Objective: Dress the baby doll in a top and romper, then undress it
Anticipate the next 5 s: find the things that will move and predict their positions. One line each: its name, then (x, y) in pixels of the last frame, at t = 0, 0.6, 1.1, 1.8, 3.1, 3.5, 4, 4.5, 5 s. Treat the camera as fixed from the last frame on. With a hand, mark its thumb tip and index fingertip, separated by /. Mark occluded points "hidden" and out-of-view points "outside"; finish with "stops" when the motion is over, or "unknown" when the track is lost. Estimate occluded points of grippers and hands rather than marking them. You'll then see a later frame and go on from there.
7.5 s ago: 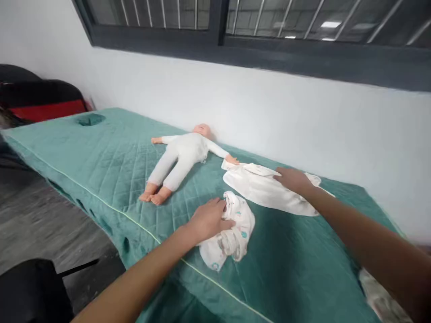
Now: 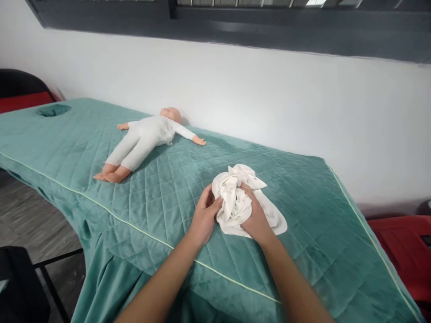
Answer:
white baby top: (263, 208) (239, 225) (240, 223) (234, 218) (232, 209) (231, 205) (242, 205) stops
crumpled patterned romper: (232, 197) (242, 194) (244, 193) (248, 193) (263, 192) (273, 195) (380, 256) (381, 271) (369, 266)
left hand: (224, 195)/(220, 182) (221, 193)/(221, 202) (229, 201)/(227, 195) (215, 191)/(217, 190) (214, 189)/(217, 187) stops
right hand: (229, 208)/(234, 182) (239, 201)/(243, 182) (239, 202)/(244, 185) (248, 197)/(250, 182) (269, 189)/(266, 182) (276, 196)/(273, 188) (377, 239)/(399, 235) (371, 253)/(390, 242) (354, 247)/(376, 236)

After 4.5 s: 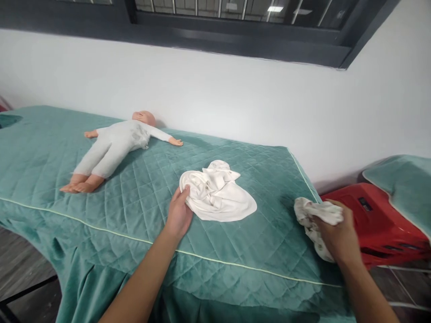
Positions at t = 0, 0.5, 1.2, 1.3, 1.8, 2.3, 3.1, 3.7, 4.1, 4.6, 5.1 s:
white baby top: (218, 195) (217, 194) (217, 194) (218, 195) (218, 195) (217, 194) (210, 202) (230, 181) (225, 201) (211, 200) (212, 196)
crumpled patterned romper: (318, 224) (312, 223) (306, 222) (308, 223) (311, 223) (311, 223) (318, 224) stops
left hand: (190, 185)/(192, 180) (191, 185)/(193, 180) (191, 185)/(193, 180) (191, 185)/(193, 181) (191, 186)/(193, 180) (190, 185)/(193, 181) (213, 172)/(215, 167) (160, 140)/(168, 131) (178, 152)/(171, 149) (205, 182)/(204, 177) (199, 171)/(195, 168)
right hand: (315, 214)/(326, 204) (305, 212)/(321, 202) (307, 207)/(316, 196) (308, 207)/(318, 195) (315, 205)/(320, 195) (311, 199)/(319, 190) (220, 165)/(204, 159) (307, 144)/(281, 135) (291, 159)/(282, 159) (216, 185)/(220, 179) (223, 177)/(232, 174)

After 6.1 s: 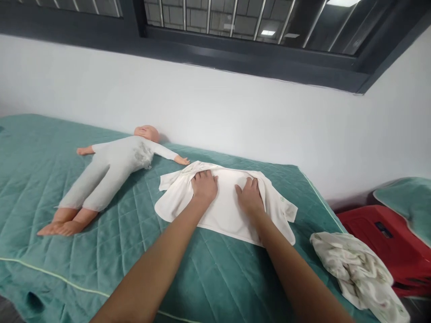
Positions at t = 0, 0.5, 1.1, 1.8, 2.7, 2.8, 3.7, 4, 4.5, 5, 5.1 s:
white baby top: (227, 202) (229, 193) (228, 193) (230, 192) (235, 191) (233, 191) (230, 193) (232, 194) stops
left hand: (215, 175)/(208, 173) (218, 169)/(211, 169) (219, 171)/(210, 170) (220, 189)/(212, 179) (174, 175)/(170, 168) (172, 170)/(170, 165) (198, 182)/(197, 180) (200, 191)/(201, 186) (213, 202)/(219, 188) (210, 196)/(217, 191) (210, 195)/(219, 192)
right hand: (238, 184)/(246, 179) (239, 177)/(247, 172) (238, 177)/(248, 173) (233, 202)/(240, 190) (210, 191)/(215, 180) (202, 171)/(209, 167) unknown

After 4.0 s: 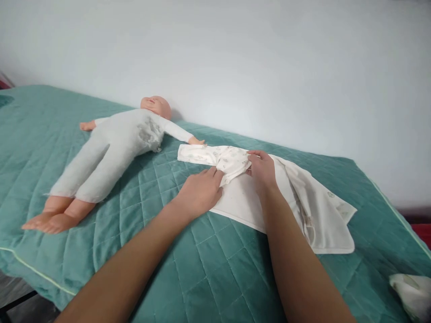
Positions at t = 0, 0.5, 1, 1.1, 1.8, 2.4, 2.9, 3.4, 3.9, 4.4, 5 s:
left hand: (221, 187)/(222, 180) (240, 206)/(248, 186) (237, 198)/(247, 190) (238, 197)/(250, 192) (235, 193)/(229, 198) (206, 189)/(198, 195) (229, 182)/(236, 178) (225, 180)/(220, 163) (233, 200)/(229, 188) (231, 189)/(230, 174) (235, 177)/(229, 159)
right hand: (249, 158)/(247, 153) (258, 154)/(258, 151) (257, 164)/(254, 155) (258, 165)/(255, 155) (251, 159)/(250, 153) (238, 158)/(240, 148) (225, 164)/(230, 149) (238, 158)/(239, 150) (238, 156)/(236, 150) (235, 175)/(239, 161) (295, 178)/(291, 168)

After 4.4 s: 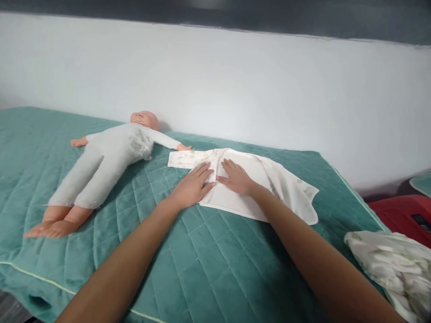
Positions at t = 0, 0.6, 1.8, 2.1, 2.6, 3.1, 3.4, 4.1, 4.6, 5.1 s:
left hand: (215, 183)/(214, 171) (219, 174)/(214, 159) (208, 155)/(208, 154) (211, 157)/(211, 154) (218, 163)/(218, 155) (231, 170)/(235, 166) (237, 170)/(230, 161) (232, 165)/(226, 150) (233, 164)/(227, 157) (237, 168)/(228, 159)
right hand: (219, 172)/(222, 160) (268, 170)/(265, 162) (284, 168)/(275, 160) (287, 167)/(280, 159) (277, 169)/(273, 160) (244, 177)/(247, 166) (243, 172)/(254, 165) (251, 172)/(264, 156) (251, 172)/(256, 165) (244, 173)/(249, 164)

